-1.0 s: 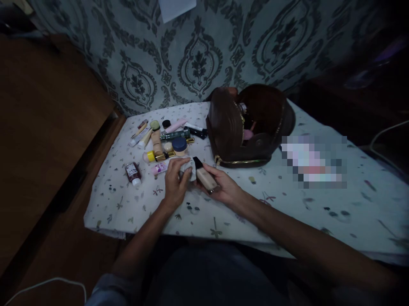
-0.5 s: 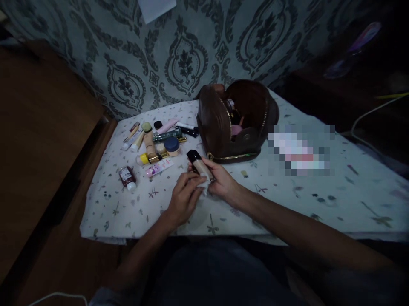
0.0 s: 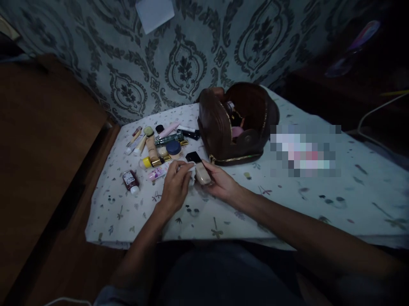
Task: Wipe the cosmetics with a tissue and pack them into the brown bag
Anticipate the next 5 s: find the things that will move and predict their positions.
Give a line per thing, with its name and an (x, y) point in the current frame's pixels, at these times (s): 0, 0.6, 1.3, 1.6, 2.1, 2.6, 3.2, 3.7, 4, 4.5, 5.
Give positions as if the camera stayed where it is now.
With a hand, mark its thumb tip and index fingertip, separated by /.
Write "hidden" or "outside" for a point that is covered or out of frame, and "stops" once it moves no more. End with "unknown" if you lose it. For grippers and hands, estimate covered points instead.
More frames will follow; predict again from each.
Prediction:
beige foundation bottle with black cap: (200, 170) (197, 169) (194, 176) (193, 169) (199, 169) (200, 168) (200, 169) (201, 172) (202, 173) (202, 171) (202, 167)
white tissue: (191, 173) (207, 192) (187, 172) (200, 186) (201, 188) (203, 186) (205, 185) (196, 178) (190, 171) (193, 184) (197, 196)
left hand: (191, 173)/(197, 166) (202, 194)/(216, 187) (186, 172)/(193, 165) (198, 192)/(208, 185) (196, 190)/(208, 182) (202, 189)/(209, 181) (202, 185)/(210, 179) (194, 177)/(199, 169) (191, 172)/(194, 165) (209, 196)/(218, 189) (196, 185)/(197, 181)

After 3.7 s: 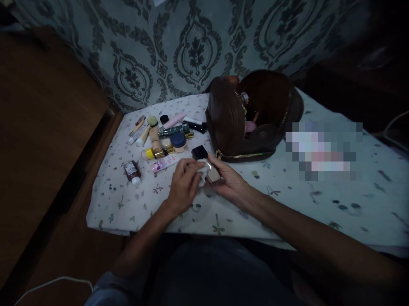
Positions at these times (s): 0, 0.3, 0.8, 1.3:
white tissue: (202, 173) (195, 165) (198, 178) (201, 191)
left hand: (200, 172)/(206, 164) (197, 166)/(201, 159) (215, 193)/(224, 186) (201, 180)/(201, 176)

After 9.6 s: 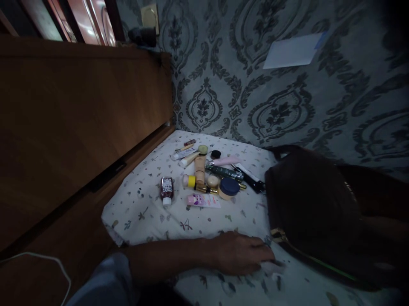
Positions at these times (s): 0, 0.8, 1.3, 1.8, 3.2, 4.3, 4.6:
white tissue: (271, 266) (164, 180) (172, 187) (174, 188) hidden (242, 252) (230, 239)
dark red bottle with white cap: (167, 190) (168, 191) hidden hidden (227, 244) (235, 245) (227, 251)
left hand: (258, 266)/(270, 260) (165, 183)/(168, 176) (171, 192)/(173, 176) (171, 193)/(169, 183) unknown

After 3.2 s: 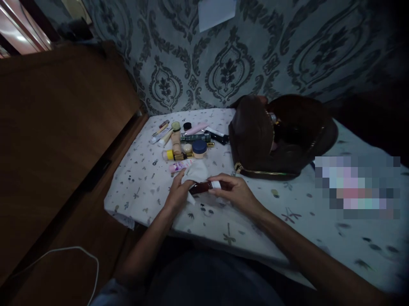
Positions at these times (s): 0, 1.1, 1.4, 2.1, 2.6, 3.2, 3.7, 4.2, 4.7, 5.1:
white tissue: hidden (208, 184) (200, 180) (199, 182) (199, 184) (206, 181) (213, 178) (199, 197) hidden hidden
dark red bottle with white cap: (204, 187) (210, 186) (205, 192) (206, 199) (206, 195) (207, 185) (214, 184) (211, 183) (209, 183) (217, 183)
right hand: (208, 189)/(206, 181) (211, 189)/(214, 185) (212, 189)/(210, 182) (212, 190)/(210, 183) (214, 185)/(213, 182) (221, 179)/(221, 175) (221, 183)/(219, 176) (219, 182)/(215, 173) (218, 182)/(216, 175) (218, 184)/(217, 178)

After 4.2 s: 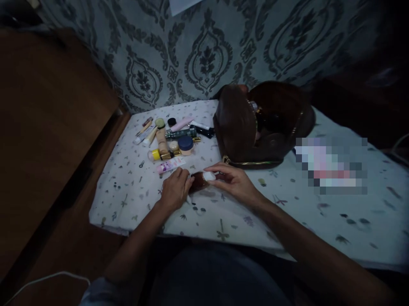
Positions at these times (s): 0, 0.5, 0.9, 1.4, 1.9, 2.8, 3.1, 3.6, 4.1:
white tissue: (189, 197) hidden hidden hidden (188, 176) hidden hidden (181, 182) hidden
dark red bottle with white cap: (201, 180) (198, 181) (206, 180) (200, 183) (201, 179) (211, 174) (202, 177) (197, 174) (206, 176)
left hand: (191, 177)/(189, 179) (186, 170)/(185, 174) (206, 184)/(206, 169) (190, 190)/(192, 173) (188, 187)/(186, 178) (209, 179)/(207, 170) (198, 180)/(195, 170) (182, 164)/(178, 175) (205, 160)/(203, 162)
right hand: (208, 180)/(203, 171) (206, 181)/(204, 173) (206, 183)/(205, 175) (208, 182)/(206, 175) (210, 180)/(206, 172) (206, 180)/(217, 180) (205, 178)/(208, 177) stops

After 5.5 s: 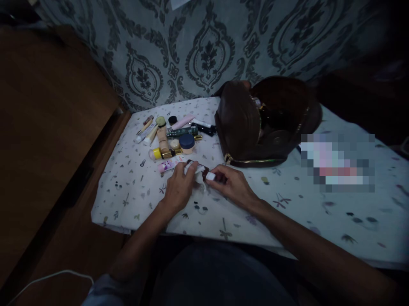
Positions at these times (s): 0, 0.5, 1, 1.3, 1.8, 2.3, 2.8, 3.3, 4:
white tissue: (197, 172) (195, 176) (197, 175) (204, 175) (188, 176) (187, 172) (202, 181) (201, 175) (269, 173)
dark red bottle with white cap: (204, 174) (202, 177) (203, 177) (206, 176) (200, 174) (200, 172) (200, 169) (207, 173) (323, 96)
left hand: (191, 175)/(195, 163) (188, 174)/(197, 160) (191, 174)/(199, 168) (198, 180)/(208, 174) (181, 176)/(191, 170) (180, 177)/(186, 167) (194, 186)/(204, 178) (189, 176)/(203, 165) (261, 173)/(266, 133)
right hand: (206, 180)/(210, 179) (208, 175)/(212, 177) (207, 179)/(209, 176) (209, 178)/(210, 177) (208, 176)/(210, 176) (207, 178)/(209, 171) (209, 175)/(209, 167) (212, 176)/(210, 170) (362, 83)/(365, 69)

